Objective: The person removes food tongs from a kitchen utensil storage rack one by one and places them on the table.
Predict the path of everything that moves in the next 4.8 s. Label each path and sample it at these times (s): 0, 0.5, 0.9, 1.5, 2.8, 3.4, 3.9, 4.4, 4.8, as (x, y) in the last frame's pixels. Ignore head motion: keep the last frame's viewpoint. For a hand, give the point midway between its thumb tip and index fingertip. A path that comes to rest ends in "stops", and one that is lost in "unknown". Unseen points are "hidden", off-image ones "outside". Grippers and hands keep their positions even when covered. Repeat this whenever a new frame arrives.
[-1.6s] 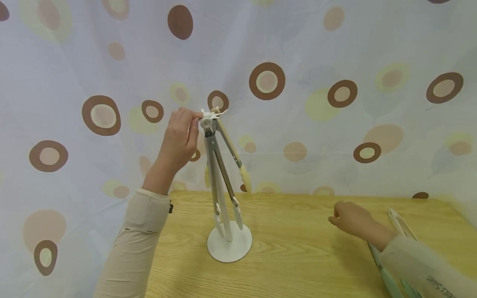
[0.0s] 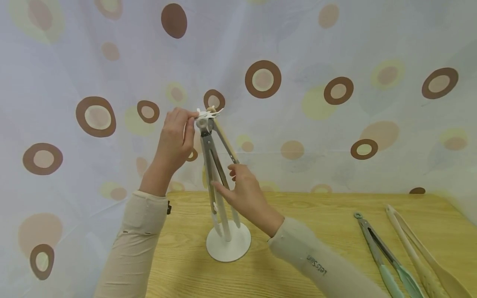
steel tongs with white tips: (218, 177) (217, 178) (216, 177) (217, 177) (225, 178) (258, 175) (281, 184) (300, 195) (314, 200)
right hand: (227, 174) (218, 172) (221, 172) (221, 173) (229, 176) (259, 173) (282, 176) (299, 180) (312, 182)

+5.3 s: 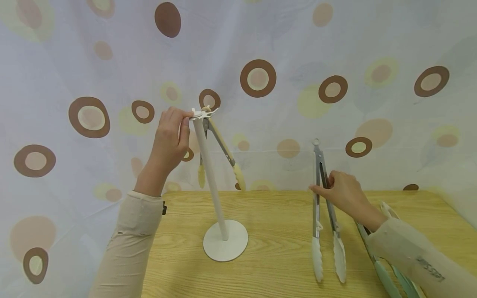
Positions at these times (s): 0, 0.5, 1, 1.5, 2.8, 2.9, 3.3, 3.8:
steel tongs with white tips: (324, 209) (335, 218) (343, 230) (344, 231) (333, 237) (333, 237) stops
right hand: (322, 188) (331, 195) (335, 203) (333, 210) (323, 212) (323, 213) (325, 215) (325, 217)

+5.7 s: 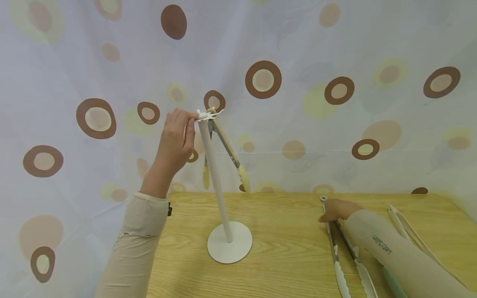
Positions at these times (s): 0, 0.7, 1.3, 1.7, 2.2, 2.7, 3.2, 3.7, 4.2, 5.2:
steel tongs with yellow tips: (222, 151) (222, 151) (222, 151) (222, 151) (223, 150) (221, 151) (223, 153) (226, 155) (231, 156) (235, 155)

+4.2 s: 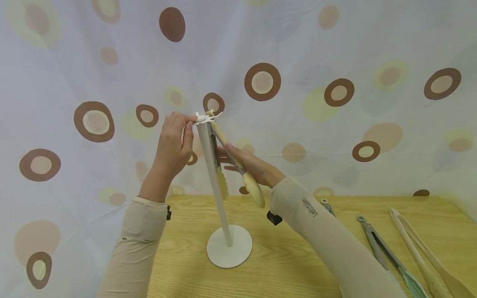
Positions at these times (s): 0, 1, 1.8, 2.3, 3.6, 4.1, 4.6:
steel tongs with yellow tips: (230, 159) (234, 158) (240, 156) (250, 153) (268, 168) (275, 178) (280, 189)
right hand: (225, 146) (233, 149) (240, 143) (252, 144) (270, 155) (277, 166) (282, 174)

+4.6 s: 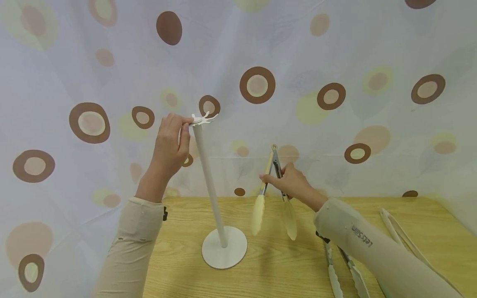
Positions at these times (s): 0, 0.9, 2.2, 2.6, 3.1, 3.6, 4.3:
steel tongs with yellow tips: (274, 190) (281, 218) (286, 248) (287, 252) (288, 254) (288, 254) hidden
right hand: (276, 175) (283, 194) (281, 222) (281, 232) stops

